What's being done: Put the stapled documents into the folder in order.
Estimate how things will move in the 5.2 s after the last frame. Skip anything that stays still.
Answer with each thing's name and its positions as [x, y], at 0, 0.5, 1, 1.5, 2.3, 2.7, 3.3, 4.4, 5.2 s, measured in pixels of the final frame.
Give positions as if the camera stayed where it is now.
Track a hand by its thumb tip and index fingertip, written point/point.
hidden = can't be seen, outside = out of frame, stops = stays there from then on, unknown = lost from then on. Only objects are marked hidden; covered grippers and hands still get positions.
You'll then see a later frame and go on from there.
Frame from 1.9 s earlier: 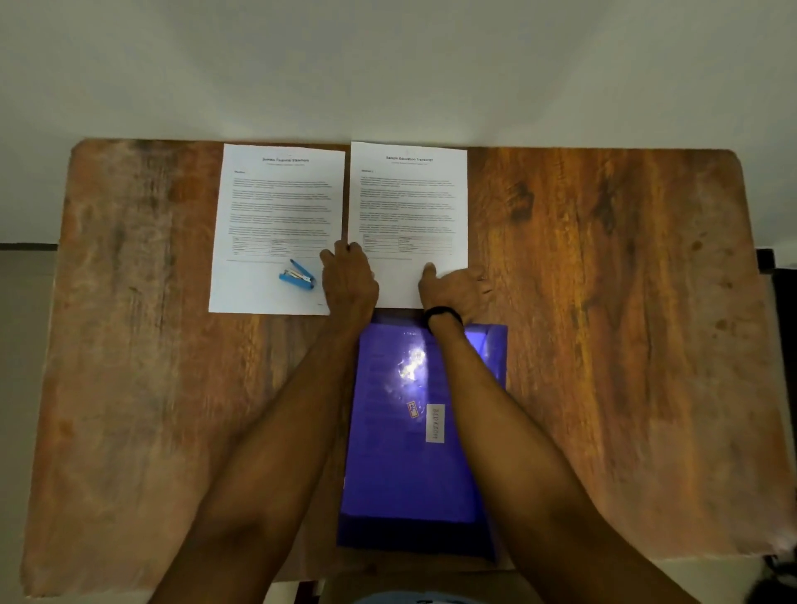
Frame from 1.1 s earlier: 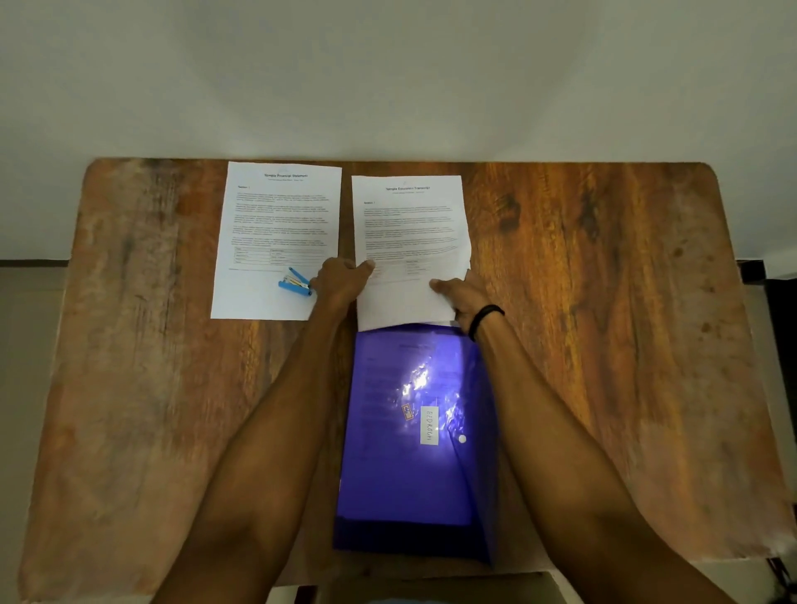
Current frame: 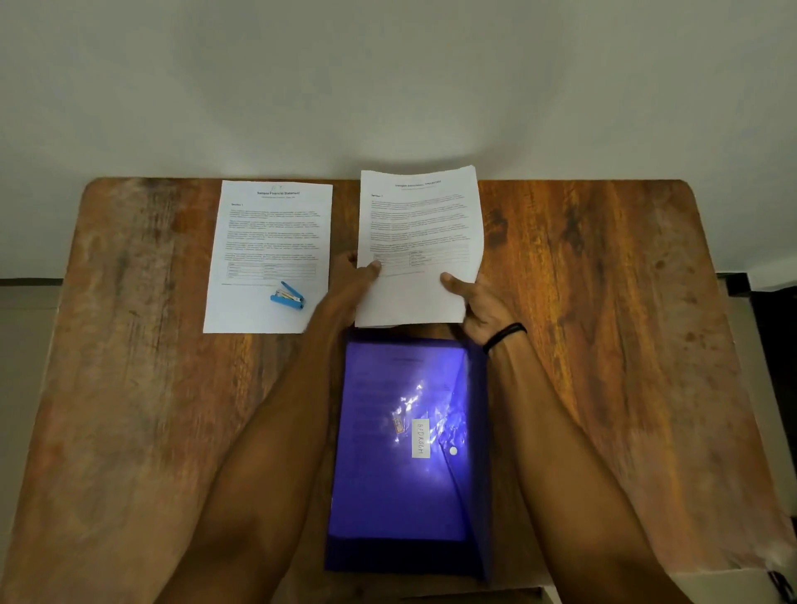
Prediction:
stapled white printed document: [417, 248] [406, 314] [434, 405] [489, 417] [482, 393] [542, 373] [571, 414] [559, 455] [500, 421]
purple plastic snap folder: [408, 448] [408, 448] [408, 448] [408, 448] [408, 448] [408, 448] [378, 432] [382, 436] [394, 428]
left hand: [381, 261]/[369, 257] [405, 288]/[392, 259] [403, 432]/[377, 413] [441, 484]/[434, 456] [426, 435]/[416, 409] [502, 474]/[442, 454] [515, 504]/[475, 467] [452, 479]/[451, 449] [442, 482]/[445, 434]
right hand: [436, 285]/[438, 265] [473, 301]/[431, 320] [469, 419]/[462, 395] [542, 467]/[521, 425] [540, 422]/[528, 391] [576, 402]/[570, 374] [604, 422]/[595, 399] [588, 460]/[589, 443] [540, 431]/[532, 412]

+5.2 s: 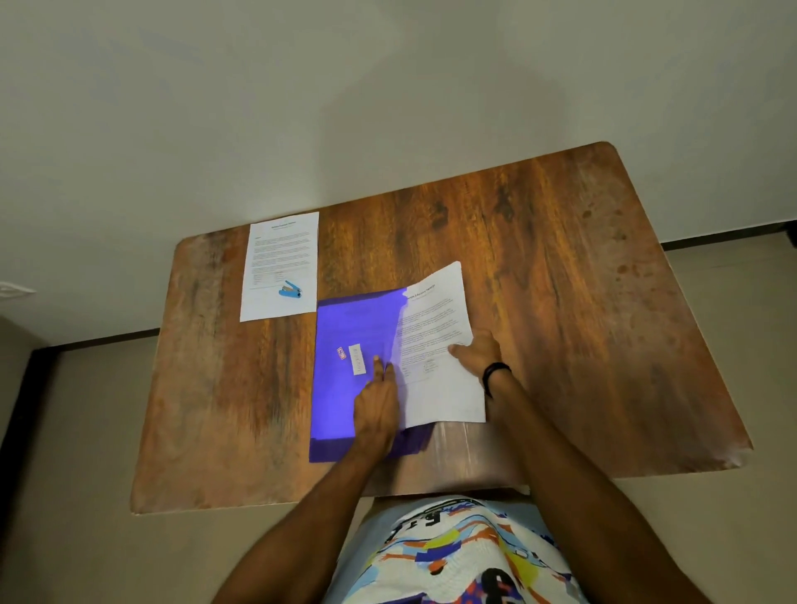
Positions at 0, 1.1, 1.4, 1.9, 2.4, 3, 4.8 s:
stapled white printed document: [430, 349] [385, 364] [380, 363] stops
small blue stapler: [290, 290] [290, 290] [290, 290] [290, 290] [290, 290] [290, 290] [466, 313]
purple plastic snap folder: [366, 372] [388, 366] [390, 365] [386, 366] [387, 368] [382, 372] [371, 385]
left hand: [382, 392]/[384, 359] [397, 386]/[399, 360] [408, 389]/[411, 354] [410, 387]/[394, 349] [416, 386]/[396, 351] [401, 390]/[398, 364] [276, 290]/[265, 284]
right hand: [453, 348]/[452, 338] [415, 366]/[424, 357] [423, 369]/[420, 366] [431, 379]/[426, 375] [422, 399]/[419, 407] [426, 372]/[420, 370] [461, 318]/[480, 325]

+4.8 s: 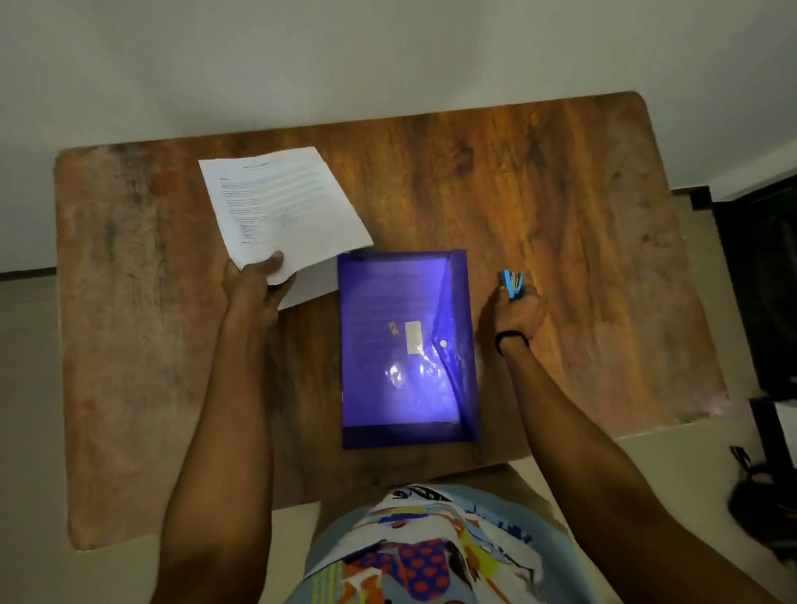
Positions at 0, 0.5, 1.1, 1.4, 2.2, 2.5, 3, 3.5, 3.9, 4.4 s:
stapled white printed document: [283, 213] [422, 278] [440, 294] [479, 248] [482, 201] [434, 194] [447, 225] [467, 249] [592, 248] [592, 309]
small blue stapler: [512, 284] [517, 292] [523, 300] stops
left hand: [288, 253]/[260, 242] [431, 358]/[394, 329] [432, 386]/[378, 381] [434, 292]/[350, 232] [423, 183]/[425, 157] [296, 85]/[278, 68] [353, 196]/[344, 171] [402, 229]/[394, 215] [413, 329]/[414, 354] [508, 367]/[490, 364]
right hand: [502, 288]/[516, 294] [526, 288]/[516, 298] [495, 297]/[473, 269] [530, 269]/[509, 232] [576, 251]/[543, 176] [548, 231]/[519, 185] [538, 261]/[508, 216] [519, 270]/[512, 237] [605, 286]/[601, 251] [608, 334]/[603, 306]

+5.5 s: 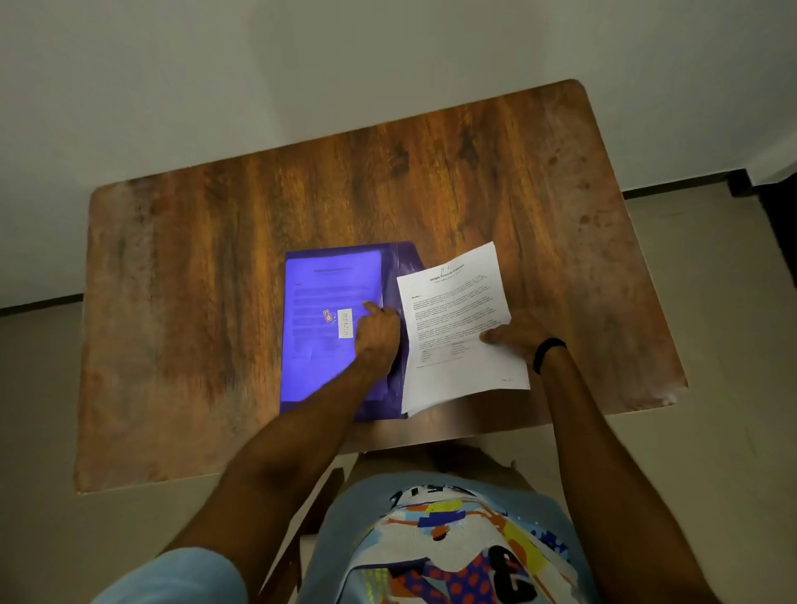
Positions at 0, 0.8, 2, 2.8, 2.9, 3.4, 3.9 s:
stapled white printed document: [458, 328] [410, 304] [363, 312] [356, 314] stops
purple plastic snap folder: [344, 329] [347, 321] [372, 316] [363, 317] stops
left hand: [381, 329]/[380, 312] [359, 326]/[358, 283] [393, 325]/[386, 278] [391, 343]/[382, 304] [396, 342]/[384, 304] [385, 340]/[379, 304] [382, 341]/[378, 304]
right hand: [477, 336]/[477, 322] [437, 315]/[437, 300] [387, 321]/[390, 316] [432, 312]/[438, 305] [420, 310]/[424, 312] [387, 346]/[391, 335] [396, 329]/[400, 319]

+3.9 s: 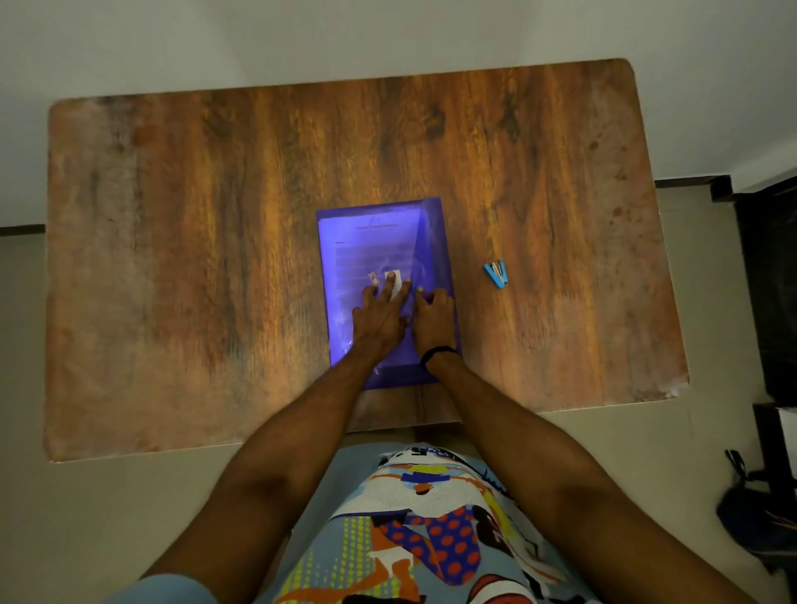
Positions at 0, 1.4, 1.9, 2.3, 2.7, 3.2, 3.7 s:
stapled white printed document: [376, 285] [376, 285] [370, 290] [367, 296] [394, 289] stops
small blue stapler: [497, 274] [497, 274] [497, 274] [497, 274] [503, 268] [401, 282] [403, 288]
purple plastic snap folder: [387, 291] [388, 298] [382, 297] [373, 290] [394, 283] [403, 281] [403, 281]
left hand: [407, 319]/[406, 279] [389, 348]/[362, 316] [391, 345]/[384, 287] [413, 338]/[387, 294] [438, 324]/[405, 284] [389, 327]/[360, 292] [371, 320]/[354, 288]
right hand: [424, 308]/[427, 296] [433, 311]/[447, 313] [442, 278]/[441, 264] [424, 235]/[412, 222] [498, 275]/[514, 268] [392, 285]/[414, 280] [393, 283]/[422, 288]

